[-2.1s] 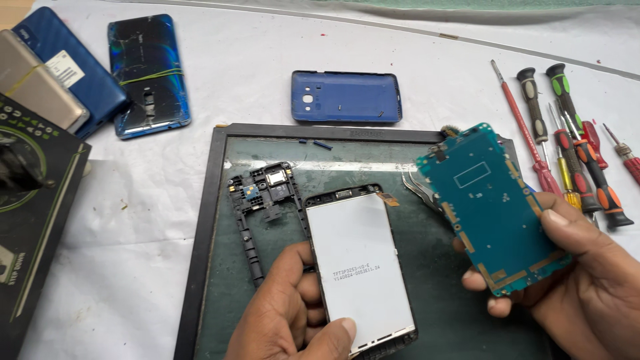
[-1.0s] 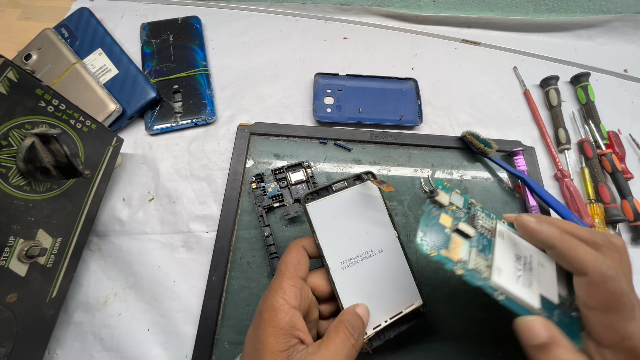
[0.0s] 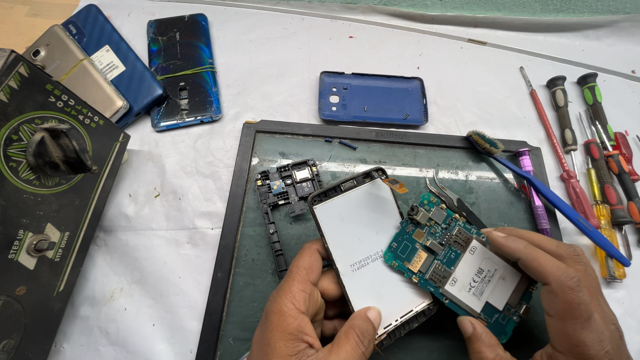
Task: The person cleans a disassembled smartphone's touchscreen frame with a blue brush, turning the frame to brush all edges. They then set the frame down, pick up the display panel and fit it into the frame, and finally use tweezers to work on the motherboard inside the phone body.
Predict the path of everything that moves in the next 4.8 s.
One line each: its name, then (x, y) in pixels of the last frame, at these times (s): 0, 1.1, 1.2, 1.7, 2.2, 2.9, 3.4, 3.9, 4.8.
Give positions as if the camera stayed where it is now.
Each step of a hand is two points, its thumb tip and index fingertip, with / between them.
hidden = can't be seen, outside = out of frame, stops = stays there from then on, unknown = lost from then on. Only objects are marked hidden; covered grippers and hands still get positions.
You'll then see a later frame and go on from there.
teal phone motherboard: (460, 266) (438, 279) (437, 280) (429, 286) (433, 289) (436, 279) (435, 277) (455, 309) (449, 293)
white-backed display panel in black frame: (370, 255) (352, 268) (351, 268) (342, 275) (347, 273) (349, 269) (354, 272) (371, 280) (400, 292)
left hand: (364, 307)/(348, 240) (356, 287)/(338, 228) (355, 285)/(337, 230) (348, 282)/(336, 233) (351, 283)/(336, 234) (358, 279)/(344, 225) (360, 280)/(347, 224) (369, 294)/(367, 246) (379, 350)/(383, 253)
right hand: (467, 314)/(501, 239) (450, 339)/(474, 250) (449, 341)/(471, 252) (472, 344)/(470, 256) (543, 274)/(497, 241) (462, 338)/(479, 255) (458, 340)/(478, 252) (493, 301)/(481, 275) (498, 293)/(489, 267)

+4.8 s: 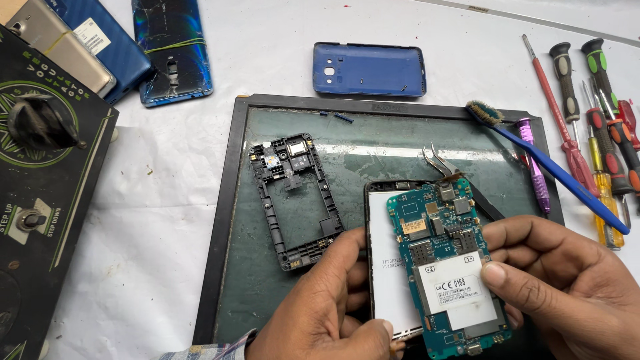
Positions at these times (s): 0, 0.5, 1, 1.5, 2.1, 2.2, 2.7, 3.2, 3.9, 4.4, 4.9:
teal phone motherboard: (447, 268) (445, 267) (446, 262) (440, 266) (458, 293) (439, 298) (439, 285) (428, 281) (407, 254) (412, 258) (408, 263)
white-backed display panel in black frame: (398, 265) (401, 274) (399, 267) (395, 268) (400, 257) (391, 224) (388, 265) (385, 269) (364, 247) (367, 249) (357, 243)
left hand: (377, 320)/(381, 229) (385, 331)/(389, 243) (378, 313)/(402, 248) (375, 276)/(398, 257) (370, 273)/(393, 247) (364, 269)/(387, 238) (383, 289)/(407, 249) (386, 295)/(411, 255) (369, 267)/(388, 230) (374, 270)/(392, 234) (371, 260)/(394, 227)
right hand: (496, 267)/(488, 242) (496, 273)/(484, 246) (489, 280)/(485, 250) (480, 281)/(482, 257) (502, 301)/(485, 284) (497, 305)/(479, 289) (486, 285)/(480, 274) (479, 284)/(478, 266) (459, 339)/(457, 249) (459, 340)/(462, 252) (464, 334)/(463, 250)

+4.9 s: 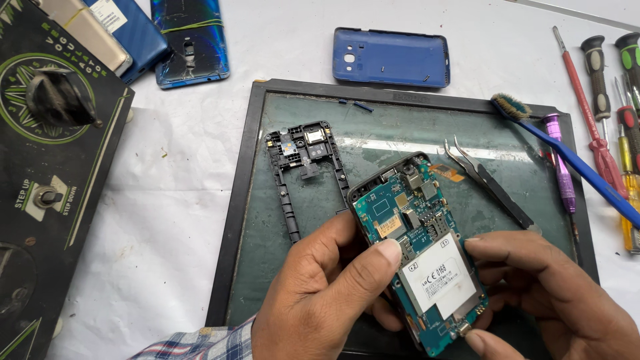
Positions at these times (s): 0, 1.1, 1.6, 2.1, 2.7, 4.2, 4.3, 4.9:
teal phone motherboard: (422, 258) (459, 277) (459, 290) (462, 294) (457, 296) (448, 294) (456, 297) (471, 291)
white-backed display panel in black frame: (372, 235) (388, 258) (394, 276) (401, 275) (403, 276) (407, 273) (402, 269) (397, 272)
left hand: (387, 253)/(410, 221) (400, 294)/(404, 233) (411, 313)/(406, 246) (403, 294)/(415, 242) (404, 300)/(416, 246) (409, 297)/(426, 254) (410, 295)/(426, 253) (408, 332)/(384, 218)
right hand: (475, 332)/(479, 248) (472, 335)/(490, 229) (447, 342)/(459, 242) (442, 343)/(456, 239) (455, 314)/(462, 274) (449, 309)/(455, 287) (456, 301)/(464, 266) (502, 198)/(512, 178)

